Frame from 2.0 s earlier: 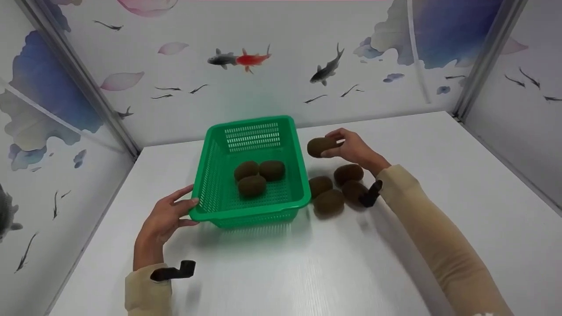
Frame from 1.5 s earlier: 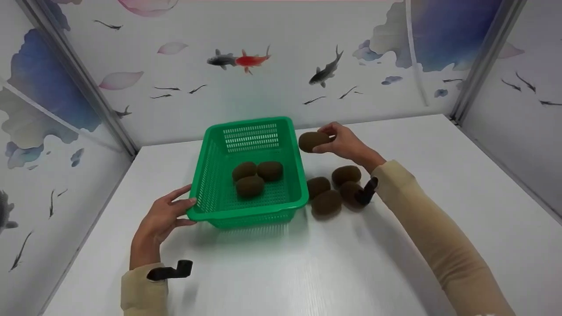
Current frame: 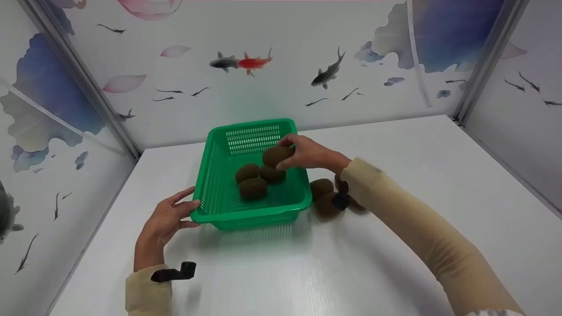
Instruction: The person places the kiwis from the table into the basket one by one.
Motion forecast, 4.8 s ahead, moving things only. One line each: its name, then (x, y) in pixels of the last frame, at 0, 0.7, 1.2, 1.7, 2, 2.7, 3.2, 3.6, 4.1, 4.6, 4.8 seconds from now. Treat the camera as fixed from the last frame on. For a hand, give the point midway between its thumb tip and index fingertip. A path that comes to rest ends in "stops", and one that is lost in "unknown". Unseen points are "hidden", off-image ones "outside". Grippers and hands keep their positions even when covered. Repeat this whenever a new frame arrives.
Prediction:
brown kiwi: (277, 156) (254, 175) (245, 186) (244, 189) (243, 195) (242, 201) (260, 201) stops
right hand: (282, 157) (261, 177) (253, 184) (252, 188) (252, 194) (248, 198) (250, 195) (256, 180) (277, 171) (309, 160) (323, 159)

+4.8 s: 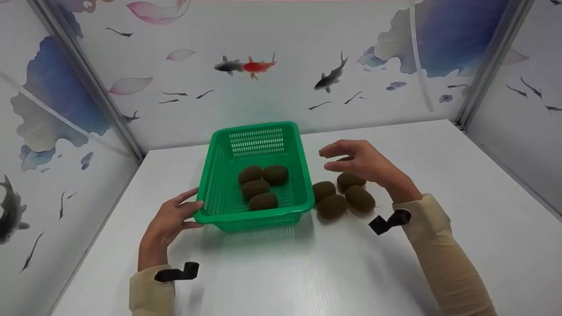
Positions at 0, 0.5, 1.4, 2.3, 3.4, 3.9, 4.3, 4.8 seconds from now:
brown kiwi: (351, 181) (351, 181) (351, 181) (351, 181) (350, 180) (354, 175) (354, 170) (350, 166)
right hand: (326, 161) (350, 158) (363, 168) (361, 176) (359, 178) (361, 173) (363, 168) (360, 164)

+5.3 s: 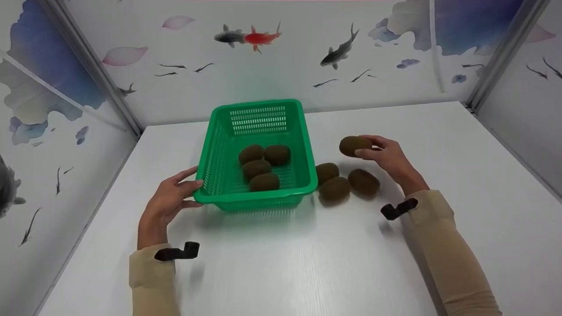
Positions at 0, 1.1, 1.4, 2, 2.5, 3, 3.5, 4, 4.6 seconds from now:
brown kiwi: (355, 147) (338, 141) (330, 138) (314, 136) (301, 139) (291, 141) (279, 150) (277, 159) (278, 164)
right hand: (361, 146) (345, 140) (338, 138) (320, 136) (309, 139) (295, 144) (286, 150) (282, 163) (283, 168)

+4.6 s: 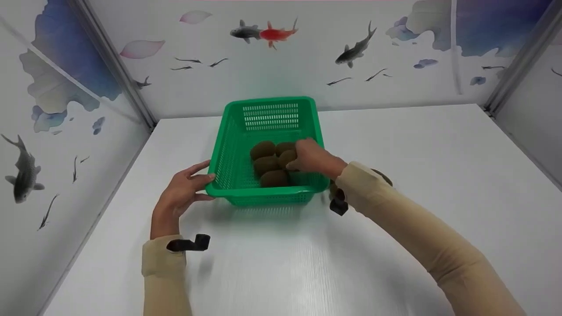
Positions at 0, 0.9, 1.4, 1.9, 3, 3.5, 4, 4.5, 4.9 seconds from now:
brown kiwi: (383, 177) (383, 177) (383, 177) (383, 177) (377, 182) (377, 181) (376, 179) (374, 168) (367, 158)
right hand: (295, 165) (313, 146) (346, 146) (373, 162) (379, 181) (377, 183) (377, 181) (376, 171) (370, 161)

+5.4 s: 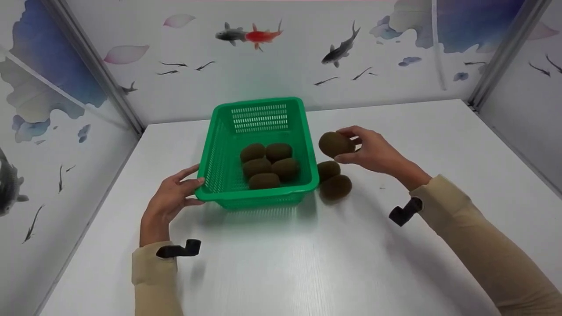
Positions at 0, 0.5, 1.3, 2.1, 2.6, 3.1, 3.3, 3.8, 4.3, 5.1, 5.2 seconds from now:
brown kiwi: (335, 145) (312, 145) (275, 158) (256, 172) (247, 175) (232, 187) stops
right hand: (340, 148) (317, 147) (281, 158) (261, 173) (252, 175) (250, 171) (253, 167) (279, 153) (305, 153) (331, 151) (332, 152)

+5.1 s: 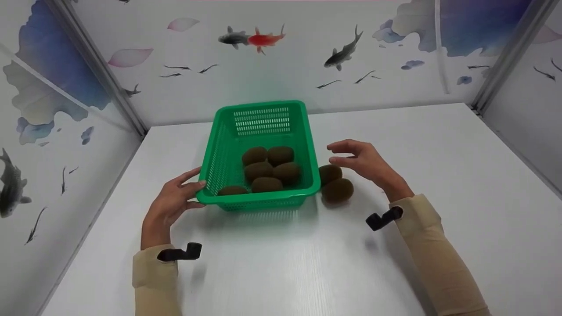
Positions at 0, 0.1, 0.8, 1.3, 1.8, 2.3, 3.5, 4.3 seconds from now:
brown kiwi: (330, 174) (330, 174) (330, 174) (330, 172) (330, 172) (331, 163) (327, 133) (296, 126)
right hand: (333, 155) (334, 156) (333, 166) (328, 171) (329, 170) (332, 160) (332, 133) (303, 127)

